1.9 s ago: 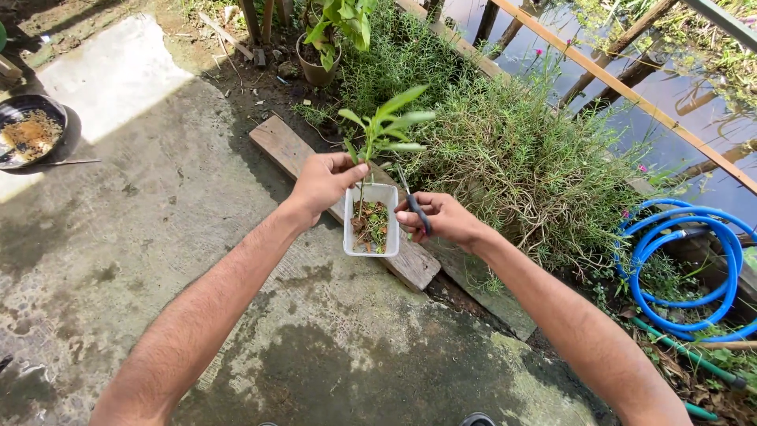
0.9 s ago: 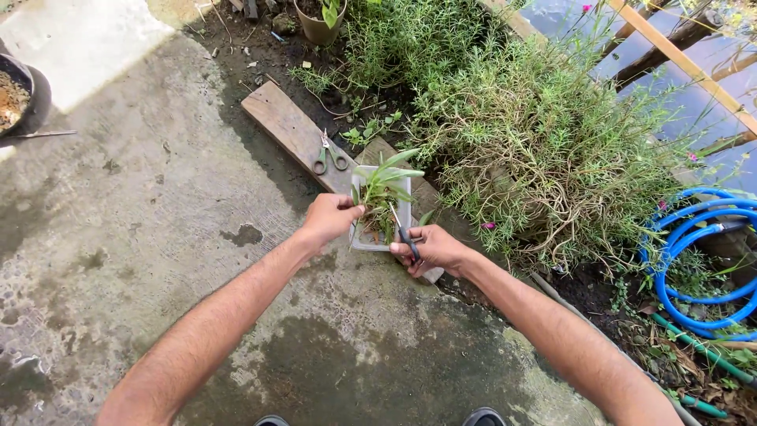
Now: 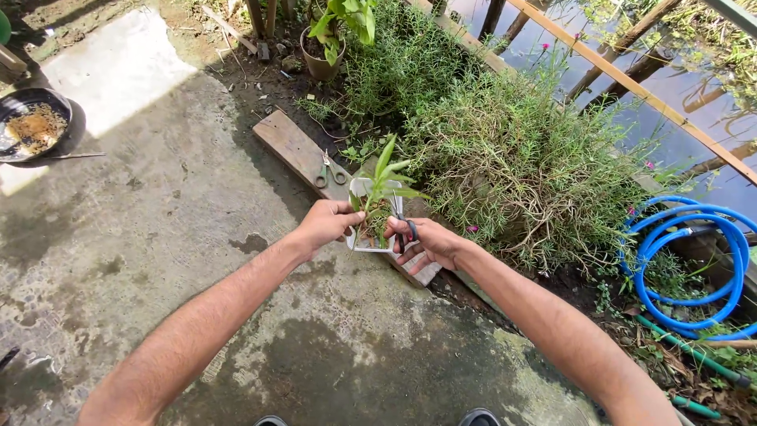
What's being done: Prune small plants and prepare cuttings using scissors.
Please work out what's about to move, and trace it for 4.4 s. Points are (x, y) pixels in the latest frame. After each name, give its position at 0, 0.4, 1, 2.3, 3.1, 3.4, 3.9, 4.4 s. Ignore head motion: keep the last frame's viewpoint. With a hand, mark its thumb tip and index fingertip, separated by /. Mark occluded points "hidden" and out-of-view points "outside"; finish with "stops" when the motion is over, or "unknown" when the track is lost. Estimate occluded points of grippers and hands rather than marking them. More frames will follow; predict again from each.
black-handled scissors: (401, 226) (397, 233) (401, 237) (396, 237) (426, 220) (435, 206) (414, 222) (396, 236)
leafy green plant stem: (375, 192) (369, 219) (369, 216) (375, 211) (366, 173) (371, 168) (383, 194) (378, 208)
left hand: (363, 214)/(366, 217) (360, 231)/(362, 239) (352, 226)/(353, 232) (367, 223)/(369, 230) (360, 195)/(355, 192) (361, 195)/(356, 191) (364, 200)/(366, 193) (357, 212)/(357, 208)
right hand: (393, 220)/(387, 238) (386, 226)/(389, 245) (392, 234)/(396, 253) (385, 236)/(390, 251) (411, 229)/(417, 234) (421, 215)/(423, 211) (399, 235)/(406, 233) (379, 230)/(388, 249)

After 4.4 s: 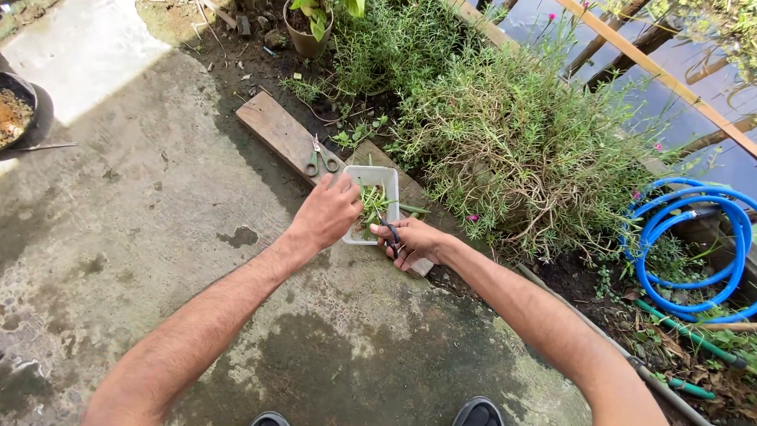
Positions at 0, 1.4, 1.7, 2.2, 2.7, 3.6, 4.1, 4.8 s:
black-handled scissors: (392, 233) (401, 219) (403, 234) (392, 229) (399, 242) (396, 235) stops
left hand: (350, 208)/(349, 204) (359, 210)/(359, 213) (351, 208)/(354, 209) (356, 214)/(353, 208) (351, 205)/(350, 200) (362, 214)/(362, 214) (367, 212)/(367, 210) (365, 217)/(364, 221)
right hand: (374, 228)/(383, 245) (385, 221)/(394, 235) (390, 234)/(397, 250) (376, 230)/(386, 242) (390, 251)/(399, 260) (383, 240)/(397, 251) (381, 237)/(388, 252) (377, 234)/(385, 251)

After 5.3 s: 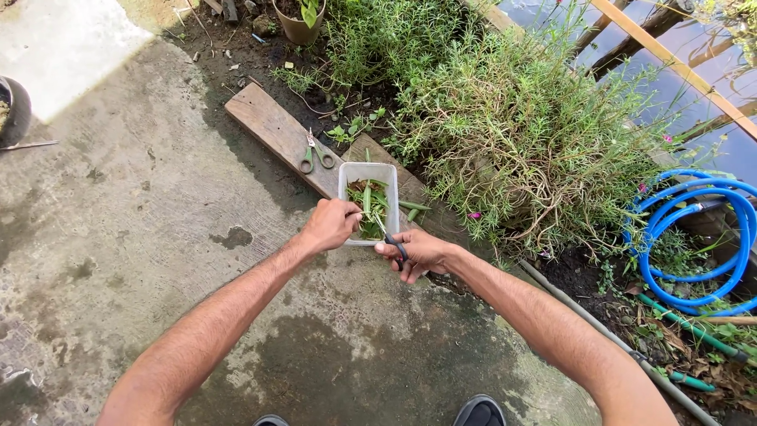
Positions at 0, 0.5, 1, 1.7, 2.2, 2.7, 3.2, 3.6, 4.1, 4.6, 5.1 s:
black-handled scissors: (393, 243) (394, 240) (387, 245) (472, 181) (490, 182) (488, 184) (490, 190) (487, 184) (449, 148) (422, 144) (399, 237)
narrow green leaf clipping: (414, 206) (414, 206) (414, 206) (414, 206) hidden hidden hidden (432, 186) (394, 155) (375, 175) (368, 159)
left hand: (358, 215)/(360, 217) (359, 212)/(354, 211) (366, 225)/(359, 226) (417, 215)/(420, 201) (424, 213)/(419, 207) (418, 214)/(410, 213) (419, 204)/(417, 207) (423, 199)/(417, 191) (377, 178)/(373, 165) (360, 180)/(361, 167) (355, 172)/(354, 170)
right hand: (378, 247)/(388, 258) (379, 248)/(385, 253) (373, 249)/(384, 259) (455, 181)/(455, 191) (474, 182)/(472, 190) (472, 182)/(471, 191) (474, 192)/(474, 198) (467, 190)/(469, 192) (417, 172)/(420, 141) (389, 169)/(396, 134) (379, 256)/(387, 246)

